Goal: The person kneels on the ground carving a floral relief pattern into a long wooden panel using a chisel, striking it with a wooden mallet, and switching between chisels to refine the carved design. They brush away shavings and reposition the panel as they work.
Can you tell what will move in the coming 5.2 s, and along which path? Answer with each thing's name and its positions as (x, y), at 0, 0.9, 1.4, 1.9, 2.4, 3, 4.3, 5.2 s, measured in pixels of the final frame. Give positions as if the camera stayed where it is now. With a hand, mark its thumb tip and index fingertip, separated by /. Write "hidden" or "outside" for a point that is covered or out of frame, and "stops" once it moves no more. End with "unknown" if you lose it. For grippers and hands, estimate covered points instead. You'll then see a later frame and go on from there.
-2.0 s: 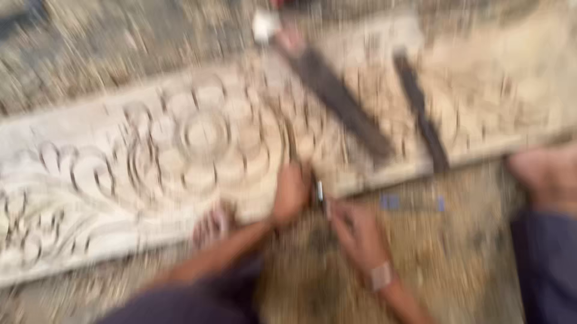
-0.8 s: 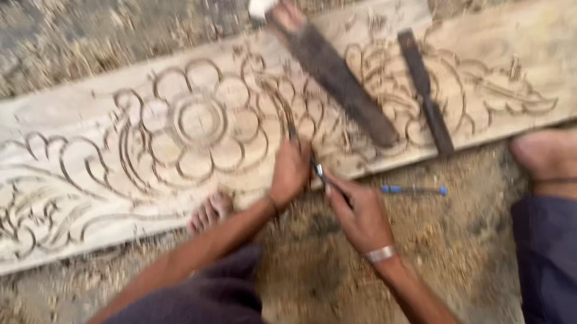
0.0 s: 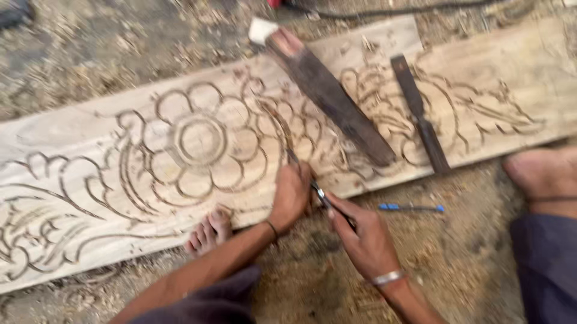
narrow steel chisel with wooden handle: (319, 192) (313, 160) (355, 185) (343, 227) (350, 203) (281, 75) (320, 196) (284, 209)
left hand: (308, 156)/(310, 179) (293, 132)/(303, 156) (305, 222)/(322, 198) (285, 218)/(290, 216) (249, 168)/(253, 152) (162, 63)/(165, 50) (289, 189)/(306, 197) (285, 185)/(298, 196)
right hand: (333, 209)/(328, 187) (327, 177)/(323, 155) (364, 211)/(364, 189) (356, 264)/(356, 234) (395, 243)/(401, 209) (321, 28)/outside (331, 230)/(358, 202) (283, 244)/(294, 221)

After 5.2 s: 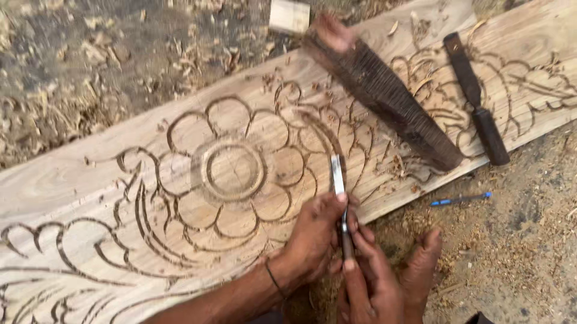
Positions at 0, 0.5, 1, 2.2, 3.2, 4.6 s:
narrow steel chisel with wooden handle: (343, 221) (344, 219) (344, 205) (350, 202) (351, 198) (352, 187)
left hand: (341, 194)/(357, 203) (341, 190)/(355, 200) (336, 182)/(351, 193) (340, 173)/(351, 185) (338, 167)/(351, 182) (333, 154)/(348, 168)
right hand: (351, 260)/(355, 230) (350, 255)/(352, 226) (351, 246)/(353, 221) (361, 236)/(366, 216) (363, 232)/(365, 209) (367, 218)/(366, 198)

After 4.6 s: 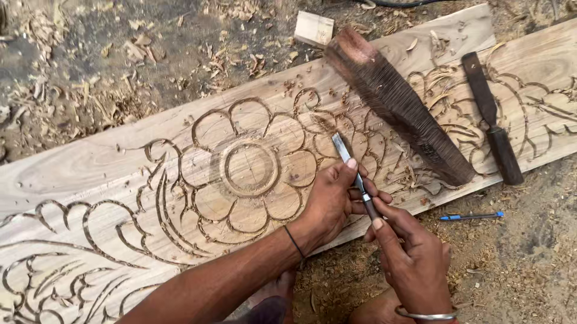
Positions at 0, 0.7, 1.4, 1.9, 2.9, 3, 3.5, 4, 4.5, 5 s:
narrow steel chisel with wooden handle: (365, 196) (368, 197) (366, 190) (362, 181) (363, 170) (366, 166) (368, 133) (361, 110) (276, 11) (500, 71)
left hand: (349, 163)/(362, 177) (350, 160)/(362, 173) (349, 155)/(361, 168) (345, 150)/(358, 163) (335, 136)/(351, 147) (335, 131)/(353, 143) (335, 118)/(352, 121) (330, 109)/(353, 113) (321, 133)/(323, 110) (325, 163)/(348, 136)
right hand: (378, 227)/(378, 208) (378, 222)/(376, 201) (379, 215)/(375, 192) (378, 207)/(376, 183) (379, 194)/(374, 176) (379, 186)/(371, 164) (382, 144)/(374, 142) (376, 109)/(370, 101) (329, 46)/(305, 27) (567, 103)/(543, 81)

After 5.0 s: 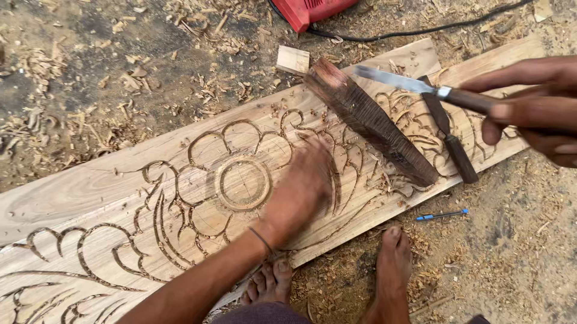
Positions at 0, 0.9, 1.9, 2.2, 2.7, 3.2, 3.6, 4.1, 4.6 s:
narrow steel chisel with wooden handle: (444, 93) (325, 117) (293, 114) (293, 110) (296, 119) (301, 113) (297, 116) (307, 114) (318, 118)
left hand: (309, 176)/(327, 151) (323, 141)/(317, 117) (308, 120)/(305, 115) (309, 118)/(308, 115) (311, 120)/(310, 115) (316, 124)/(315, 122) (314, 124)/(313, 122) (321, 127)/(319, 125) (334, 130)/(329, 127)
right hand: (495, 116)/(477, 100) (325, 214)/(333, 201) (348, 274)/(354, 261) (350, 272)/(355, 260) (344, 273)/(350, 261) (345, 274)/(350, 260) (346, 271)/(353, 264) (345, 275)/(349, 266) (343, 274)/(347, 265)

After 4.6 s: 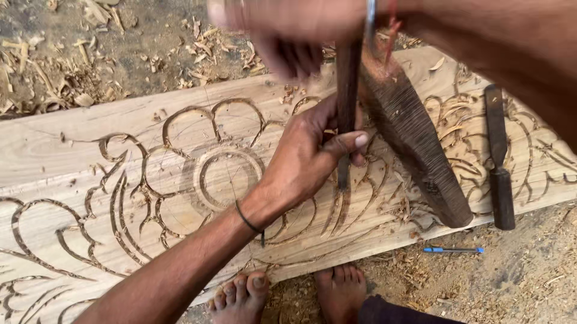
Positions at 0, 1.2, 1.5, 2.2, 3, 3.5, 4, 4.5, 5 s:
narrow steel chisel with wooden handle: (346, 112) (340, 113) (335, 115) (343, 110) (356, 125) (346, 112) (347, 119) (351, 126) (361, 131)
left hand: (364, 135)/(358, 127) (357, 134)/(354, 125) (353, 133)/(348, 129) (358, 140)/(355, 133) (369, 151)/(365, 143) (359, 141)/(359, 124) (362, 145)/(358, 140) (367, 150)/(361, 147) (376, 153)/(373, 143)

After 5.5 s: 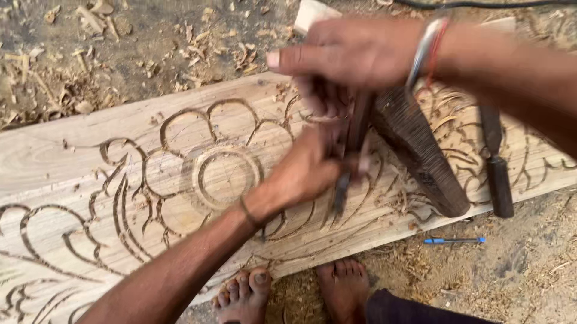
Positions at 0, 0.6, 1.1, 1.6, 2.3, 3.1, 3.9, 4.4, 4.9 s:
narrow steel chisel with wooden handle: (353, 144) (346, 120) (351, 127) (355, 140) (356, 148) (352, 155) (331, 214) (320, 247) (254, 153)
dark wooden club mallet: (410, 131) (410, 131) (410, 131) (410, 131) (410, 131) (410, 131) (440, 99) (454, 106) (454, 106)
left hand: (371, 163)/(359, 159) (357, 143)/(354, 136) (363, 152)/(361, 137) (367, 164)/(361, 154) (368, 170)/(362, 159) (361, 178)/(355, 170) (307, 209)/(347, 174) (315, 254)/(327, 244) (276, 170)/(273, 157)
right hand: (328, 269)/(332, 261) (331, 269)/(332, 261) (330, 270)/(331, 262) (329, 268)/(331, 261) (332, 263)/(335, 264) (327, 269)/(330, 260) (422, 118)/(460, 89) (405, 114)/(413, 77) (326, 178)/(304, 158)

